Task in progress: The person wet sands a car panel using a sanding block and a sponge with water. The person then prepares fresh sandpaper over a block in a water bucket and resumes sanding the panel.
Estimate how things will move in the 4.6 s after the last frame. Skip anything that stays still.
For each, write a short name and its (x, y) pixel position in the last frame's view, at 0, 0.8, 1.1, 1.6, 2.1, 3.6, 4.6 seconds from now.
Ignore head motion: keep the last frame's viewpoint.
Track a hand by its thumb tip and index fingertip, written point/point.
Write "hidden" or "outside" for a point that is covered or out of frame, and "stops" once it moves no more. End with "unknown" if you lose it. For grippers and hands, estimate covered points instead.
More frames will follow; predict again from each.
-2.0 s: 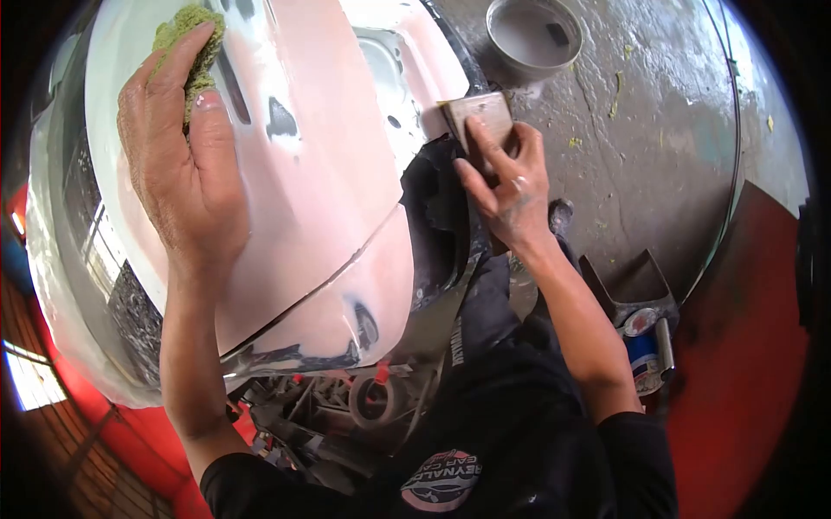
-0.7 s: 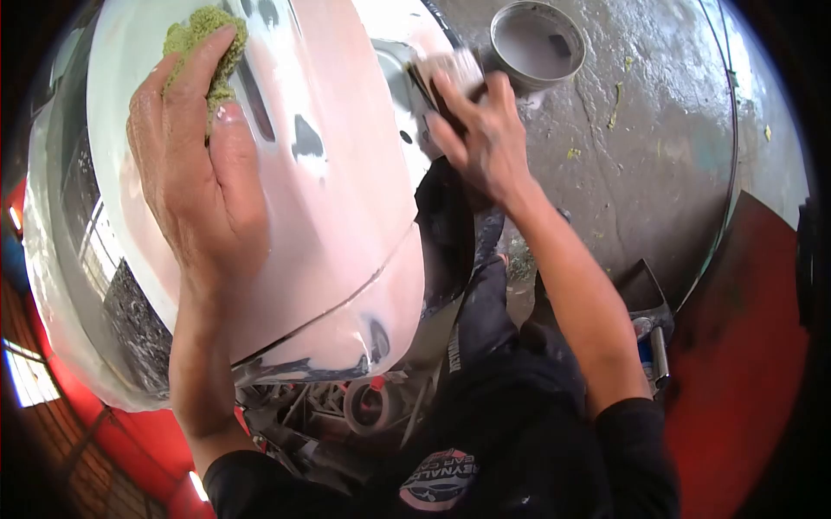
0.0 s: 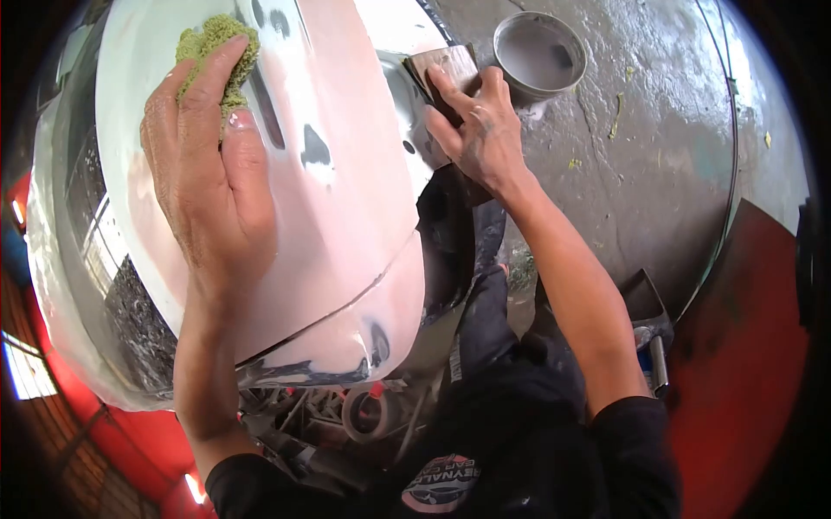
yellow-green sponge: (217, 62) (213, 66) (307, 13) (429, 91) (471, 227) (493, 226) (160, 159)
wooden sanding block with sandpaper: (454, 110) (509, 122) (613, 262) (645, 297) (649, 304) (643, 281) (508, 184)
left hand: (236, 125)/(253, 42) (229, 123)/(247, 49) (313, 58)/outside (461, 130)/(456, 108) (479, 271)/(496, 242) (500, 251)/(522, 233) (180, 182)/(166, 134)
right hand: (434, 117)/(436, 70) (484, 108)/(497, 72) (614, 251)/(625, 230) (647, 288)/(656, 269) (651, 296)/(662, 275) (646, 275)/(654, 251) (495, 163)/(509, 132)

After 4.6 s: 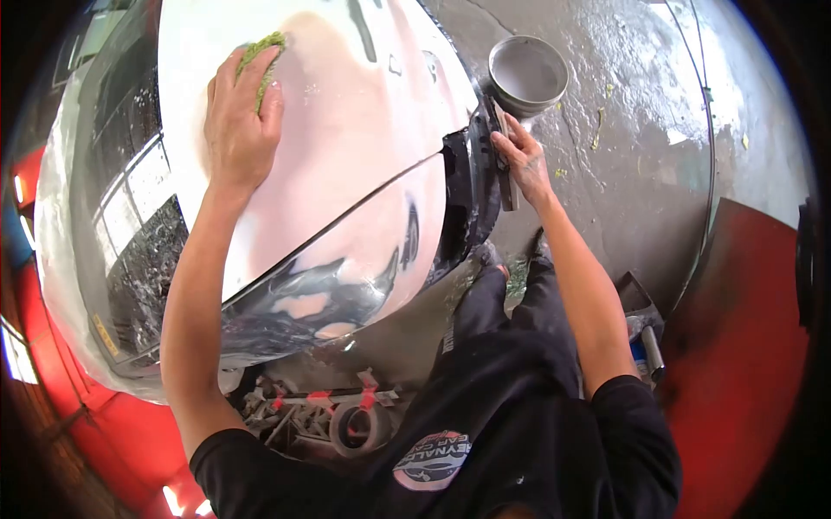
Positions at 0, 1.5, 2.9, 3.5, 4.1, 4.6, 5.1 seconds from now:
wooden sanding block with sandpaper: (503, 153) (477, 124) (504, 116) (463, 94) (460, 91) (462, 88) (468, 117)
right hand: (492, 133)/(502, 116) (472, 105)/(473, 92) (501, 94)/(504, 85) (460, 88)/(462, 75) (452, 77)/(459, 66) (457, 74)/(464, 69) (461, 113)/(465, 94)

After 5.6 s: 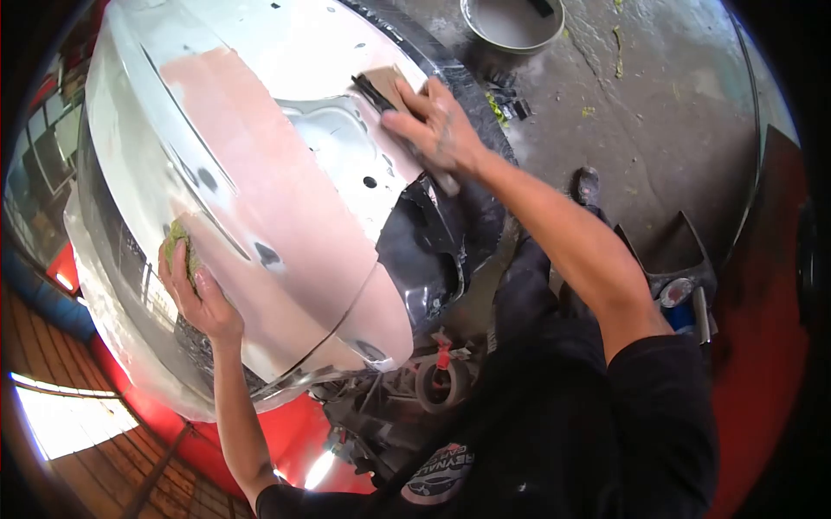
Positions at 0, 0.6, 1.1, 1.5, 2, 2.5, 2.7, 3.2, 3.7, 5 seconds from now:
wooden sanding block with sandpaper: (406, 127) (407, 113) (415, 156) (410, 106) (408, 145) (388, 91) (394, 134) (394, 102) (407, 130) (402, 127)
right hand: (386, 125)/(405, 89) (384, 105)/(403, 76) (398, 157)/(409, 119) (389, 94)/(410, 75) (388, 149)/(407, 127) (364, 81)/(381, 51) (376, 140)/(384, 95) (372, 101)/(392, 69) (387, 126)/(406, 96) (383, 131)/(397, 93)

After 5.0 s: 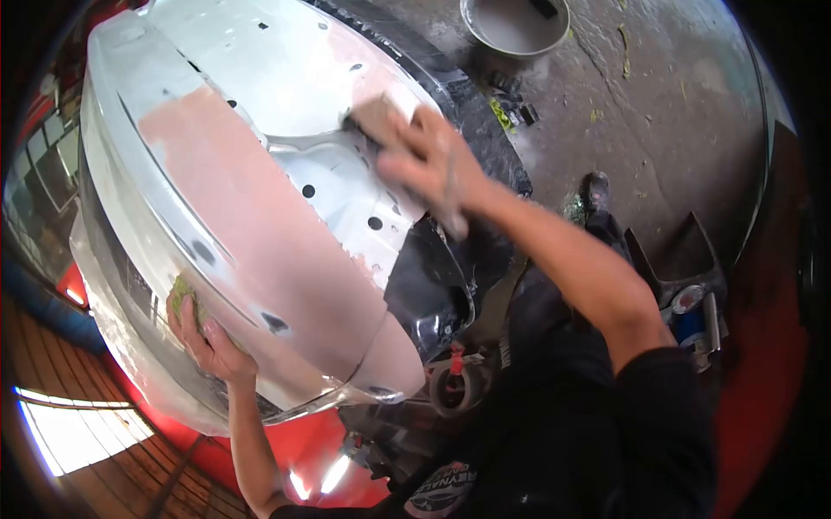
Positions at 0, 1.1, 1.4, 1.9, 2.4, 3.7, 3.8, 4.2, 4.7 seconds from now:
wooden sanding block with sandpaper: (405, 161) (405, 129) (402, 123) (409, 179) (408, 129) (398, 119) (404, 168) (405, 168) (404, 124)
right hand: (385, 170)/(399, 121) (378, 133)/(406, 104) (378, 121)/(400, 86) (389, 175)/(405, 138) (384, 122)/(404, 96) (372, 113)/(400, 90) (382, 179)/(399, 117) (388, 166)/(408, 132) (381, 120)/(412, 105)

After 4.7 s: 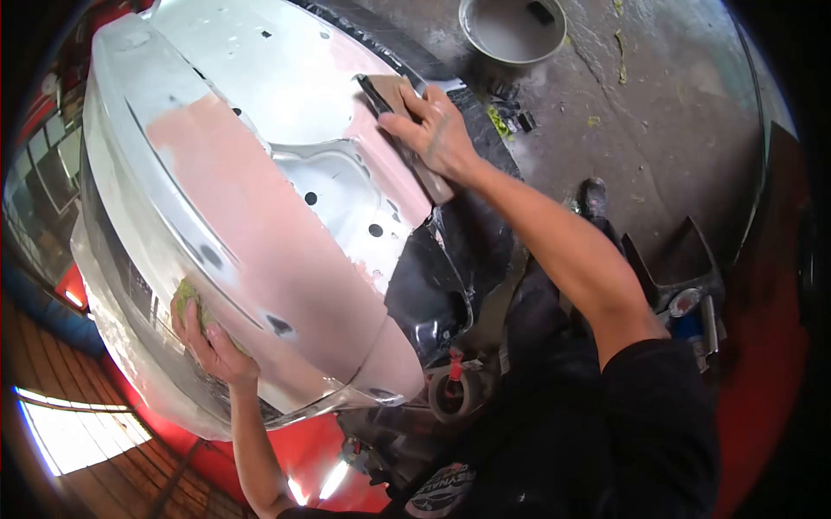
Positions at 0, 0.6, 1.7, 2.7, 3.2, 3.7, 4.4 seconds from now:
wooden sanding block with sandpaper: (404, 134) (394, 121) (420, 118) (680, 205) (756, 130) hidden hidden
left hand: (209, 329)/(190, 300) (209, 332)/(189, 300) (209, 329)/(189, 297) (202, 325)/(167, 306) (188, 314)/(161, 300) (128, 144)/(104, 170) outside
right hand: (382, 130)/(411, 115) (367, 117)/(400, 102) (396, 100)/(408, 74) (675, 197)/(678, 193) (748, 113)/(748, 114) unknown

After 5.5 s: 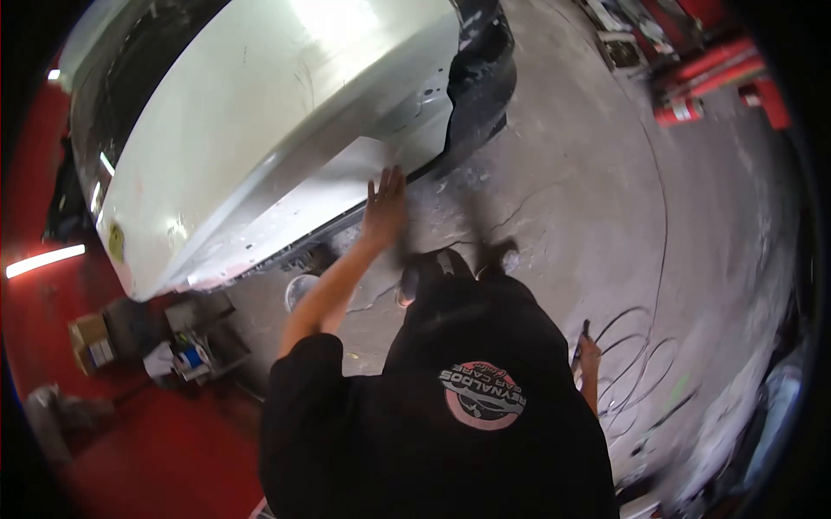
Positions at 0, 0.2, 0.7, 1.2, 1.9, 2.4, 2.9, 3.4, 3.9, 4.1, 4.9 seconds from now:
wooden sanding block with sandpaper: (582, 348) (630, 276) (632, 180) (612, 99) (588, 46) (574, 41) (563, 47) (481, 164) (367, 240) (320, 260) (162, 244)
left hand: (402, 204)/(400, 172) (414, 201)/(375, 187) (416, 154)/(370, 160) (460, 117)/(423, 138) (403, 131)/(386, 162) (385, 144)/(364, 168) (434, 121)/(414, 148) (448, 236)/(441, 235) (429, 310)/(425, 307) (406, 317)/(405, 314) (236, 282)/(230, 292)
right hand: (582, 335)/(580, 342) (627, 257)/(629, 254) (622, 169)/(619, 158) (605, 101)/(605, 103) (589, 47)/(588, 51) (572, 45)/(565, 44) (567, 55)/(543, 51) (488, 176)/(454, 174) (376, 254)/(345, 246) (327, 273)/(303, 260) (162, 254)/(161, 231)

